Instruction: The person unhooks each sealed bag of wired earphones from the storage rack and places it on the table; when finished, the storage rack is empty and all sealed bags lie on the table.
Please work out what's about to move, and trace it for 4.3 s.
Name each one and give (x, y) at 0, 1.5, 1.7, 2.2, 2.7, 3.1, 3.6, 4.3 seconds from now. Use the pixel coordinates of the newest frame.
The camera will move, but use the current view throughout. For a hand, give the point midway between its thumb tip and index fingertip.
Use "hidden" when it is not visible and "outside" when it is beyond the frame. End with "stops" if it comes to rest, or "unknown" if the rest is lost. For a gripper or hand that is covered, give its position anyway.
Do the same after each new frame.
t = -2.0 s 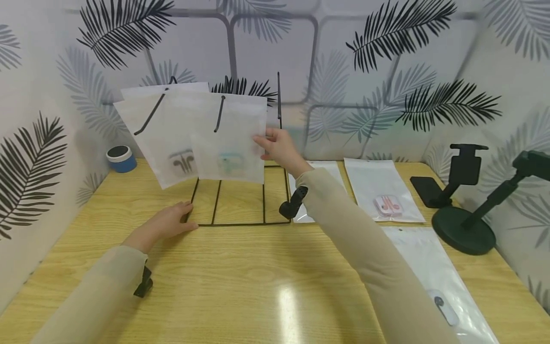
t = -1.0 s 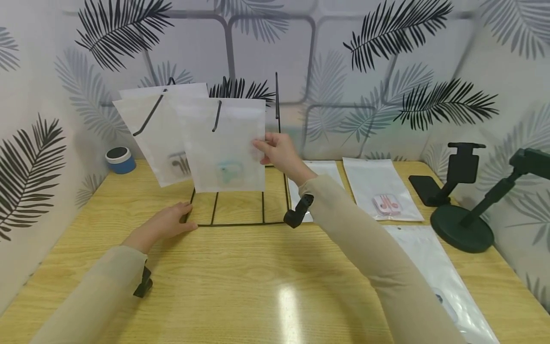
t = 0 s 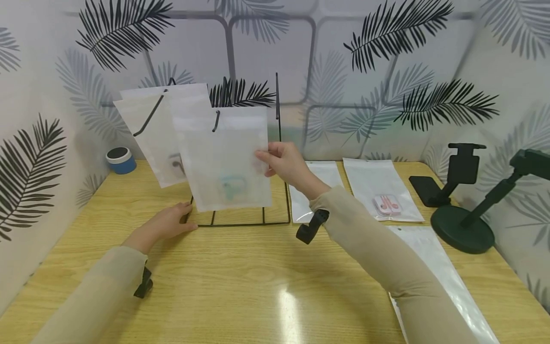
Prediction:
sealed bag of teal earphones: (225, 159) (227, 179) (227, 181) (251, 198) (282, 221) (308, 243) (332, 260) (337, 279)
right hand: (259, 158) (261, 176) (264, 178) (288, 197) (318, 217) (338, 233) (354, 238) (360, 256)

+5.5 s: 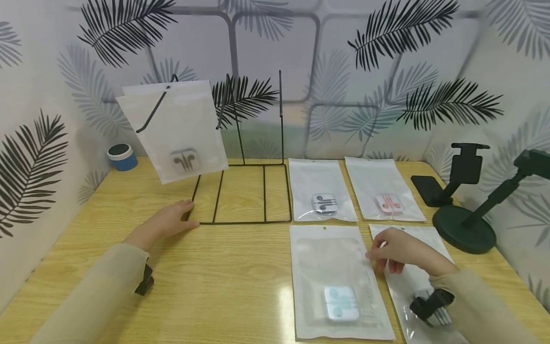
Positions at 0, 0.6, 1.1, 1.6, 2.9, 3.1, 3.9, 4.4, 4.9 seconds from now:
sealed bag of black earphones: (174, 135) (174, 135) (174, 135) (174, 135) (180, 135) (176, 137) (172, 150) (164, 164) (158, 179)
right hand: (362, 250) (316, 211) (282, 212) (274, 219) stops

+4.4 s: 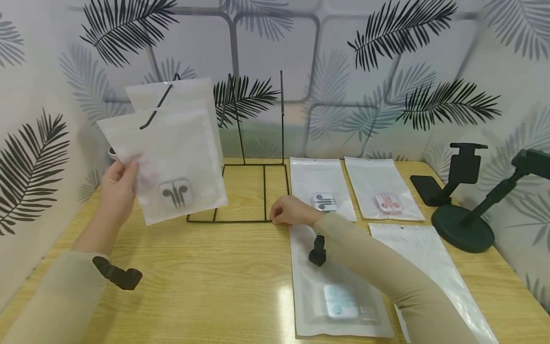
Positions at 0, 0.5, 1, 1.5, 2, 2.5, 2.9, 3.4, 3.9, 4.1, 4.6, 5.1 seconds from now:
sealed bag of black earphones: (167, 161) (161, 176) (161, 189) (202, 235) (219, 254) (220, 273) (223, 280) stops
left hand: (153, 160) (146, 173) (146, 183) (184, 212) (201, 228) (199, 254) (197, 261) (199, 263) (197, 260) (194, 242) (174, 158) (152, 128)

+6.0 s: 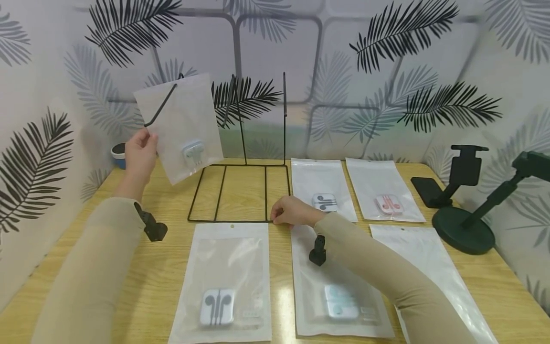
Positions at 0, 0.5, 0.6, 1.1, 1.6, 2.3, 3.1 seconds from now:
sealed bag of light blue earphones: (181, 128) (183, 132) (181, 135) (175, 142) (168, 155) (159, 176) (142, 193)
left hand: (168, 135) (169, 136) (168, 137) (160, 141) (151, 151) (141, 169) (123, 184)

